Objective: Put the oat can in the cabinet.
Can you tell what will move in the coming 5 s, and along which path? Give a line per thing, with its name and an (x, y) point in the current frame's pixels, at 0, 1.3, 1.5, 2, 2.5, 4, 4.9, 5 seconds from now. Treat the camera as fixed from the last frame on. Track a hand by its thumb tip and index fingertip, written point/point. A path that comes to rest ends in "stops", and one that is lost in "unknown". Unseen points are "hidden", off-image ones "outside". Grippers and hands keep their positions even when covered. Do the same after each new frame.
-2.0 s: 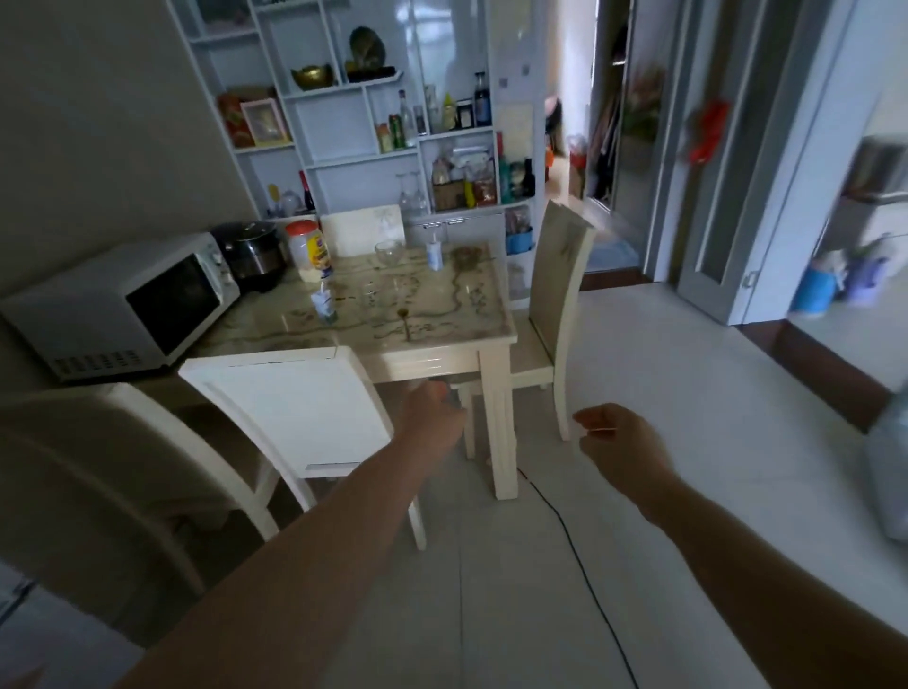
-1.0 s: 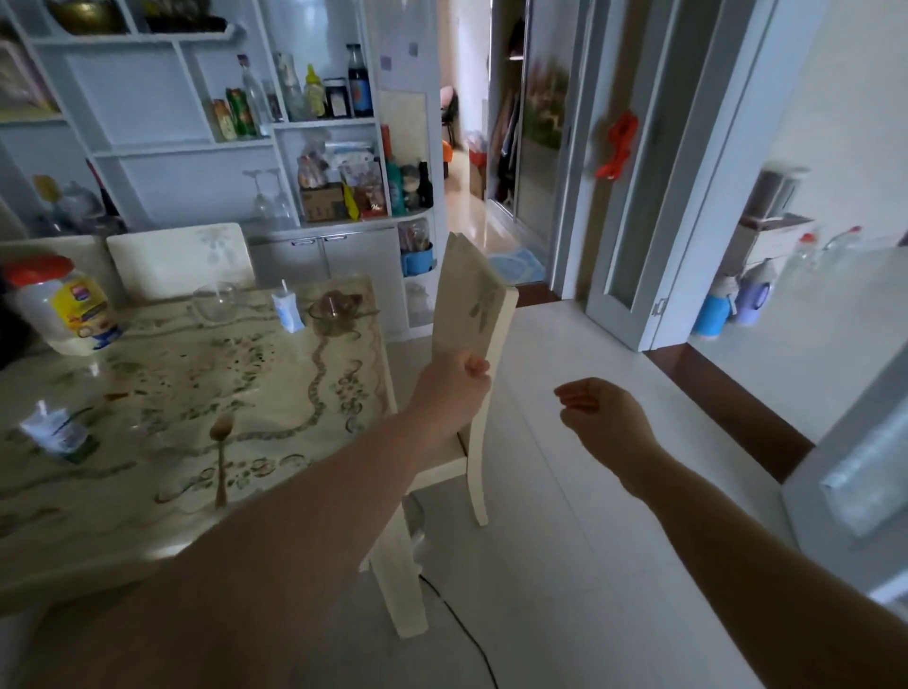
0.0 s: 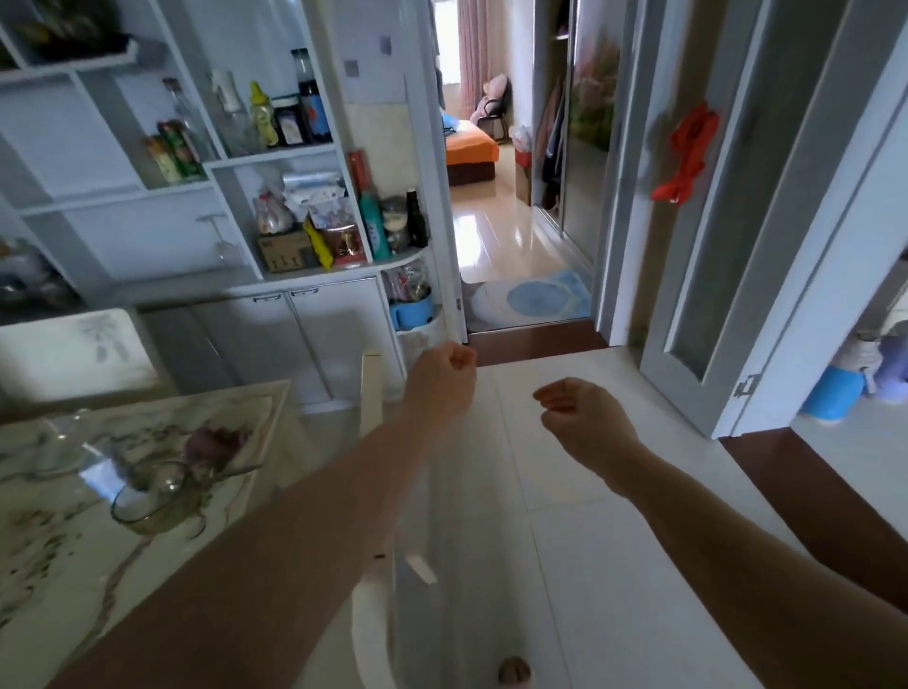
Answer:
left hand: (474, 357)/(473, 356) (319, 253)/(316, 254) (300, 262)/(297, 263) (199, 286)/(197, 289) (120, 326)/(115, 327) outside outside outside
right hand: (545, 412)/(529, 392) (360, 233)/(348, 232) (339, 240)/(328, 239) (242, 258)/(231, 255) (156, 285)/(144, 285) outside outside outside

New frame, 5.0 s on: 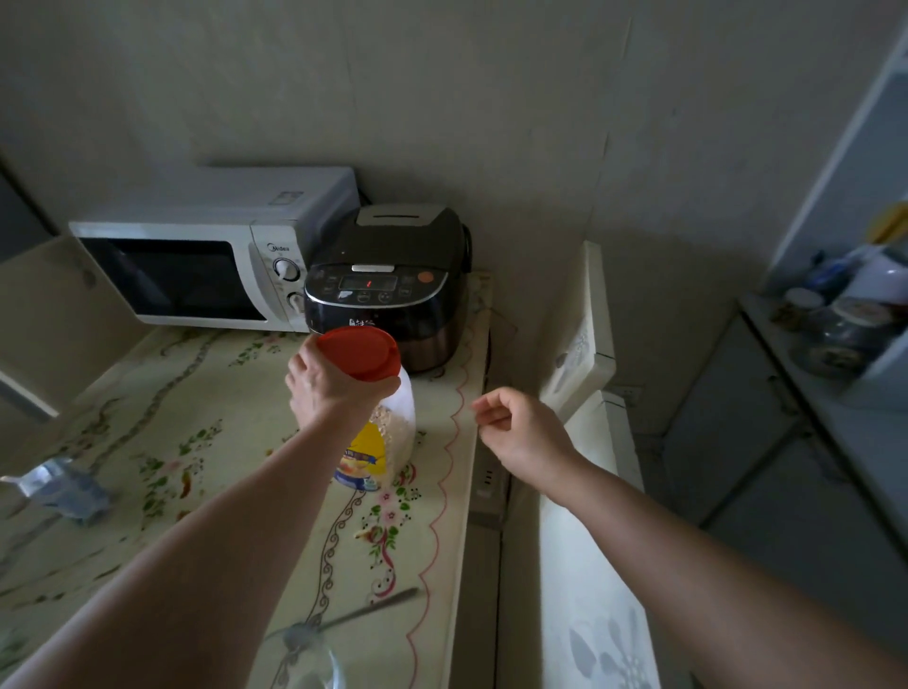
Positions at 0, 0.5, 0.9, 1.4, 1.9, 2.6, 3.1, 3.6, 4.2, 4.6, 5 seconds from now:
oat jar with red lid and yellow label: (372, 412) (472, 361) (735, 353) outside outside outside outside outside outside outside outside
left hand: (398, 374)/(317, 338) (511, 306)/(413, 246) (785, 264)/(657, 178) outside outside outside outside outside outside outside outside
right hand: (482, 424)/(471, 407) (587, 417)/(568, 394) (819, 432)/(792, 403) outside outside outside outside outside outside outside outside

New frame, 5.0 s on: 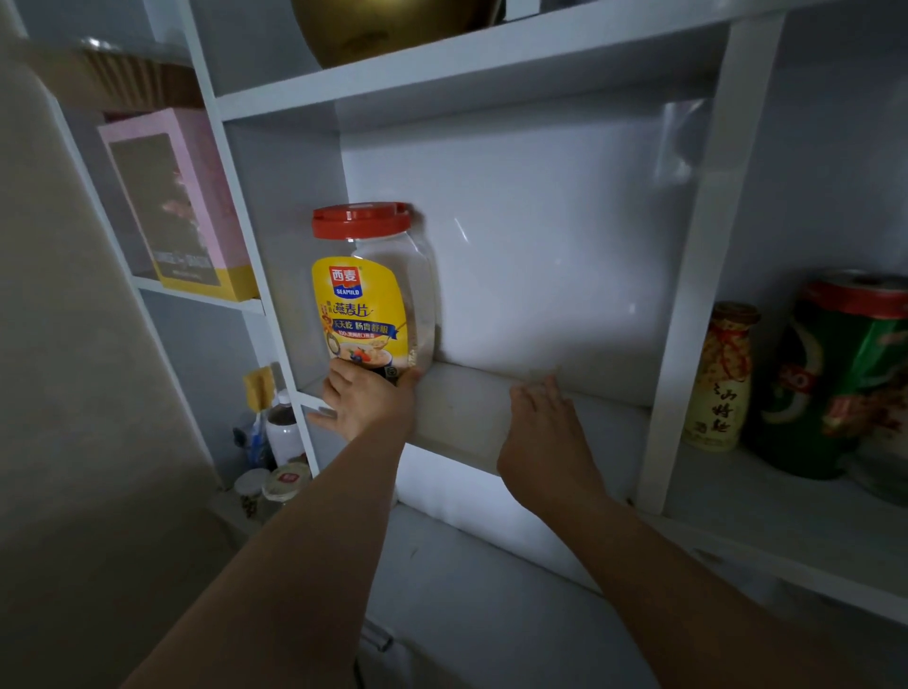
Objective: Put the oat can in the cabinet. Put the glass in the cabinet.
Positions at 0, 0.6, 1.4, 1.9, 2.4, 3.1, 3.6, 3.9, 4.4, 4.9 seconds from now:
oat jar with red lid and yellow label: (372, 294) (376, 301) (448, 333) hidden hidden hidden hidden hidden hidden hidden
left hand: (414, 367)/(327, 360) (415, 368)/(327, 365) outside unknown
right hand: (523, 433)/(514, 378) (524, 432)/(507, 380) outside unknown

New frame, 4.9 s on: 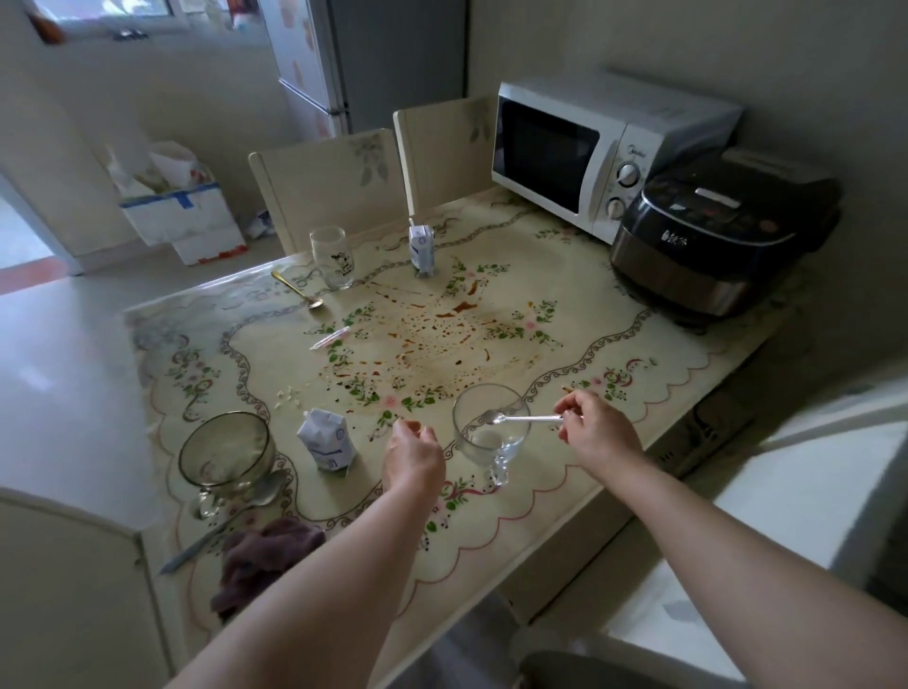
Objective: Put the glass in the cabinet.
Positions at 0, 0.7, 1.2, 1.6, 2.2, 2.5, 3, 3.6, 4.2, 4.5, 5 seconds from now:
wide steel spoon: (224, 524) (224, 524) (224, 524) (224, 524) (224, 524) (224, 524) (227, 519) (220, 525) (165, 506) (169, 495) (180, 488)
left hand: (425, 425)/(419, 429) (403, 434)/(397, 437) (421, 426)/(412, 427) (359, 451)/(365, 454) (158, 571)/(169, 576) (136, 585)/(130, 584) (164, 552)/(158, 565) (168, 555)/(171, 561) (90, 556)/(104, 555) (108, 516)/(117, 512) (181, 499)/(164, 498)
right hand: (566, 407)/(557, 411) (545, 403)/(539, 409) (544, 388)/(545, 398) (437, 417)/(435, 416) (321, 503)/(317, 500) (298, 535)/(294, 533) (292, 522)/(290, 522) (286, 533)/(285, 534) (295, 539)/(292, 540) (308, 515)/(303, 515) (313, 509)/(309, 512)

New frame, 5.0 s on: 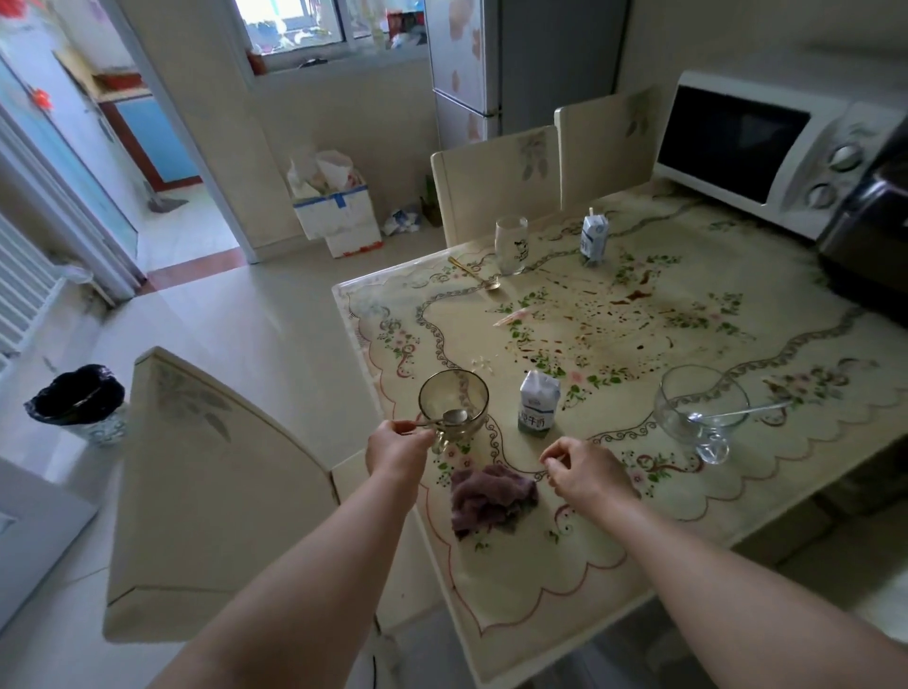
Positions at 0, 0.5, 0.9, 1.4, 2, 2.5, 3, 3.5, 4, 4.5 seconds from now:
clear glass cup with handle: (699, 408) (699, 408) (699, 408) (699, 408) (699, 408) (699, 408) (699, 405) (696, 409) (731, 473) (780, 654)
smoky brown glass cup with handle: (454, 405) (452, 404) (454, 402) (448, 351) (553, 313) (624, 352) (606, 385) (613, 388) (631, 404) (675, 496)
long thin silver spoon: (738, 412) (738, 412) (738, 412) (738, 412) (738, 412) (738, 412) (738, 412) (738, 415) (778, 496) outside
wide steel spoon: (433, 422) (435, 421) (436, 418) (428, 364) (529, 328) (610, 366) (596, 398) (601, 400) (611, 413) (640, 500)
left hand: (437, 430)/(421, 428) (443, 444)/(443, 445) (442, 427)/(445, 435) (435, 375)/(444, 387) (538, 343)/(546, 356) (611, 377)/(619, 392) (598, 408)/(608, 420) (600, 415)/(612, 427) (611, 425)/(618, 444) (636, 509)/(634, 529)
right hand: (546, 455)/(539, 457) (564, 468)/(561, 470) (575, 484)/(577, 484) (573, 461)/(570, 462) (672, 484)/(655, 484) (740, 483)/(737, 468) (713, 434)/(697, 452) (728, 436)/(703, 453) (754, 518)/(720, 524) outside

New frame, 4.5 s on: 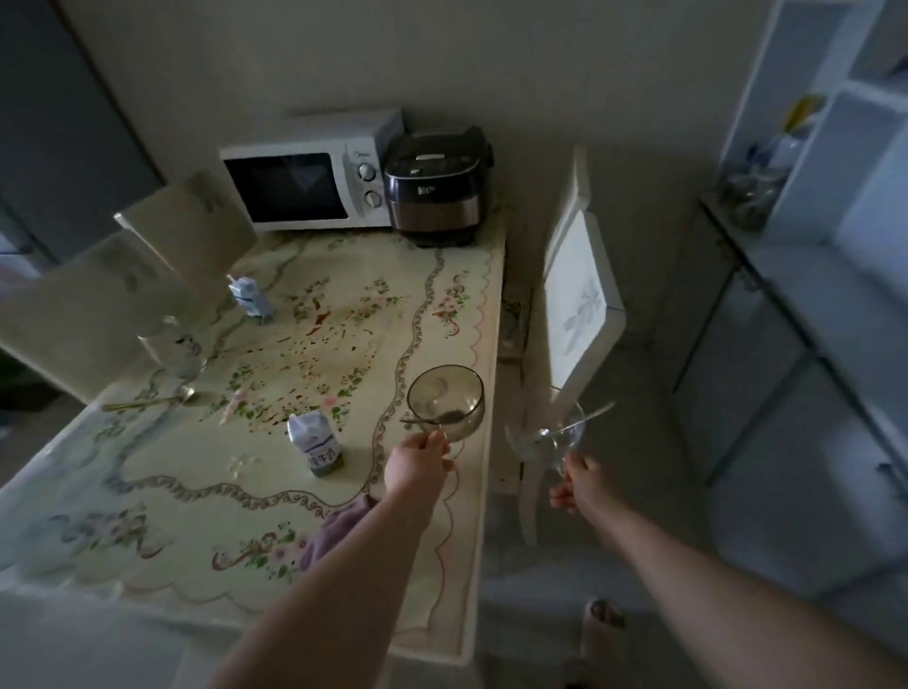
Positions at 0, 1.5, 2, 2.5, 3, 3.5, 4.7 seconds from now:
clear glass cup with handle: (546, 429) (870, 367) outside (904, 294) outside outside outside
smoky brown glass cup with handle: (445, 402) (789, 315) (834, 268) (833, 237) (824, 240) (843, 241) (868, 271)
long thin silver spoon: (576, 422) outside outside outside outside outside outside
wide steel spoon: (431, 419) (761, 328) (811, 278) (813, 237) (808, 241) (825, 239) (847, 276)
left hand: (435, 429)/(445, 442) (732, 351)/(743, 368) (786, 297)/(794, 314) (800, 256)/(800, 268) (796, 255)/(794, 268) (815, 254)/(812, 265) (838, 296)/(833, 307)
right hand: (569, 452)/(559, 468) (890, 401)/(859, 410) outside outside/(883, 328) outside/(882, 324) outside/(894, 322) (892, 305)/(901, 309)

